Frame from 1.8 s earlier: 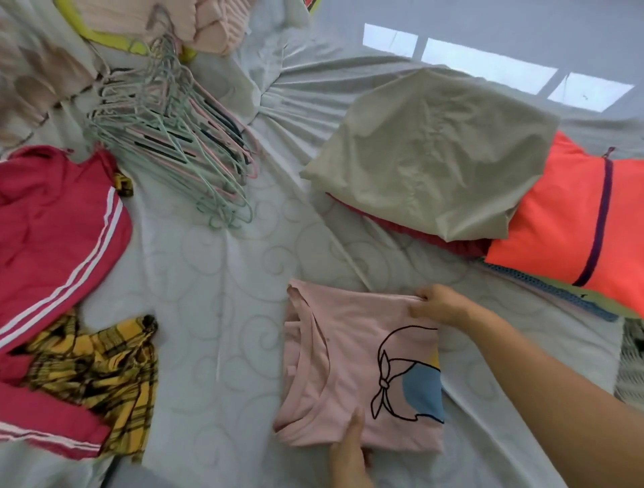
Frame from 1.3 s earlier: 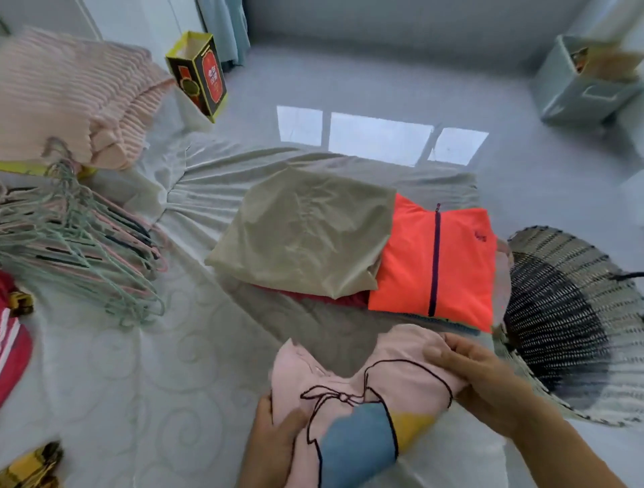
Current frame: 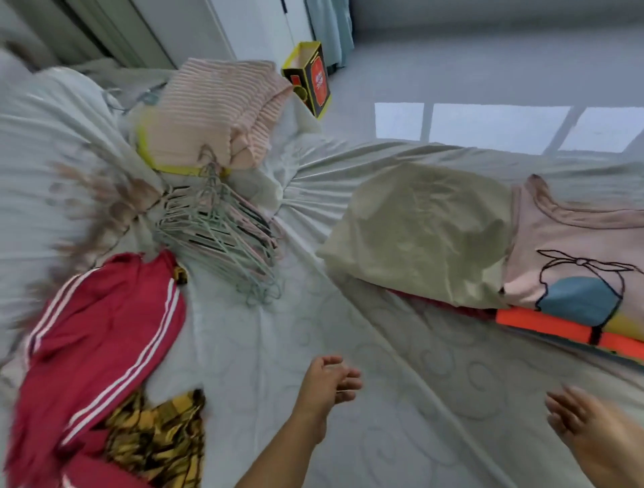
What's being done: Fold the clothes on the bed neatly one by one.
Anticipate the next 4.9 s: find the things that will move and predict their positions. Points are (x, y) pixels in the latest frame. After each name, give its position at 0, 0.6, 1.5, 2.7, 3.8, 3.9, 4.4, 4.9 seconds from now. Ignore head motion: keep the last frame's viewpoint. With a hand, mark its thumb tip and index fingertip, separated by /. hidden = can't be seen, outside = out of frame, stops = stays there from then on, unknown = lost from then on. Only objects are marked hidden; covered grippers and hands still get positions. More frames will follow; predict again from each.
red hooded jacket with white stripes: (91, 362) (53, 347) (79, 350) (53, 365) (66, 371) (80, 385) (113, 380) (60, 372)
left hand: (346, 369)/(343, 360) (109, 337)/(73, 323) (163, 324)/(157, 304) (159, 406)/(167, 389) (159, 403)/(169, 401) (135, 446)/(133, 439) (212, 322)/(212, 306) (185, 296)/(187, 306)
right hand: (565, 380)/(566, 393) (241, 377)/(230, 385) (260, 362)/(252, 361) (162, 398)/(152, 410) (259, 327)/(257, 339) (286, 310)/(280, 321) (253, 408)/(249, 424) (290, 355)/(302, 370)

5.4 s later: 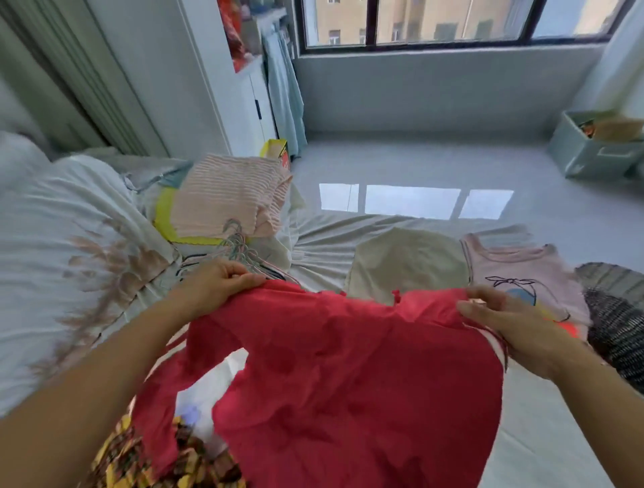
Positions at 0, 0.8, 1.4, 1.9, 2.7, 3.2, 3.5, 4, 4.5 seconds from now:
red hooded jacket with white stripes: (357, 402) (509, 460) (526, 476) (472, 446) (409, 242) (391, 350) (375, 416) (375, 414) (374, 408)
left hand: (271, 275)/(256, 289) (324, 240)/(289, 234) (227, 233)/(180, 210) (236, 268)/(240, 287) (228, 65)/(218, 80) (279, 388)/(275, 404) outside (363, 395)/(341, 390) (318, 426)/(336, 405)
right hand: (470, 322)/(444, 299) outside outside outside (578, 27)/(583, 50) (492, 387)/(512, 401) unknown

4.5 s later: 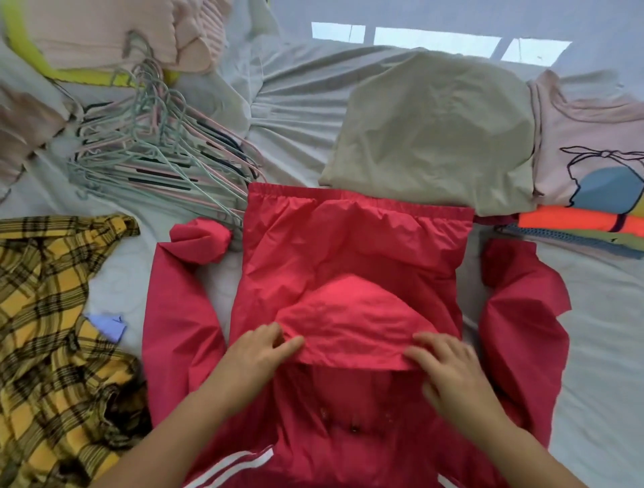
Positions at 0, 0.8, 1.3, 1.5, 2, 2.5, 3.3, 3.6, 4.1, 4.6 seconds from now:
red hooded jacket with white stripes: (352, 337) (353, 341) (353, 337) (353, 335) (353, 337) (356, 327) (359, 325) (360, 324) (352, 337) (352, 337)
left hand: (273, 358)/(300, 331) (297, 349)/(283, 347) (302, 329)/(290, 323) (328, 336)/(330, 325) (334, 352)/(323, 322) (266, 269)/(244, 265) (303, 259)/(302, 242) (303, 235)/(294, 210) (258, 371)/(249, 340) (315, 400)/(303, 386)
right hand: (428, 382)/(406, 349) (422, 346)/(424, 350) (409, 333)/(427, 335) (406, 339)/(395, 328) (379, 354)/(385, 323) (455, 230)/(469, 244) (419, 263)/(426, 246) (421, 253)/(432, 230) (438, 312)/(458, 290) (475, 352)/(492, 319)

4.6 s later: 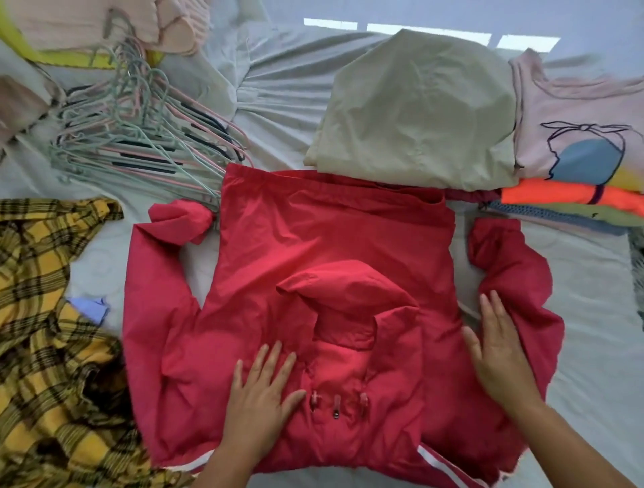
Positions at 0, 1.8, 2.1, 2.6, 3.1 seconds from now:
red hooded jacket with white stripes: (340, 322) (308, 316) (345, 322) (345, 326) (351, 326)
left hand: (300, 377)/(290, 367) outside (305, 384)/(289, 355) outside/(190, 393) (215, 285)/(202, 283)
right hand: (460, 326)/(478, 295) (315, 278)/(324, 270) (506, 305)/(444, 286) (439, 330)/(433, 323) (410, 349)/(428, 333)

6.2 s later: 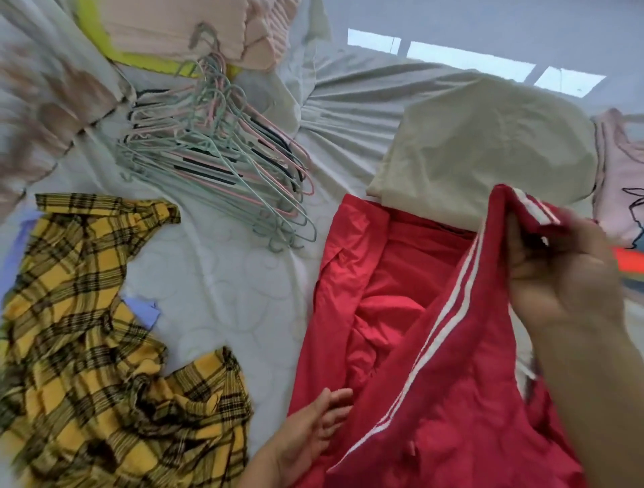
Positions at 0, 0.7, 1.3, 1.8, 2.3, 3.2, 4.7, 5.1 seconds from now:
red hooded jacket with white stripes: hidden (404, 349) (411, 363) (411, 353) (434, 366) (381, 363) stops

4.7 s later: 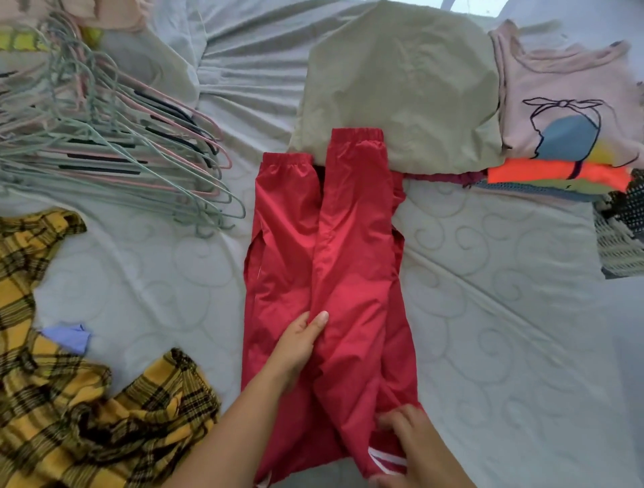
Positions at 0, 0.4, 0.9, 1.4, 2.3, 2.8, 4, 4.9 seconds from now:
red hooded jacket with white stripes: (330, 317) (334, 319) (331, 323) (349, 432) (338, 271) (336, 264) (412, 285) (588, 100)
left hand: (327, 314)/(334, 314) (335, 311)/(320, 313) (279, 413)/(249, 414) outside/(245, 483) (281, 250)/(253, 233) (275, 211)/(251, 199) (344, 299)/(319, 276) (538, 73)/(496, 55)
right hand: (372, 477)/(374, 437) (403, 450)/(405, 452) (395, 393)/(411, 393) outside/(428, 427) (397, 239)/(411, 244) (399, 196)/(405, 200) (483, 284)/(482, 264) (637, 89)/(631, 91)

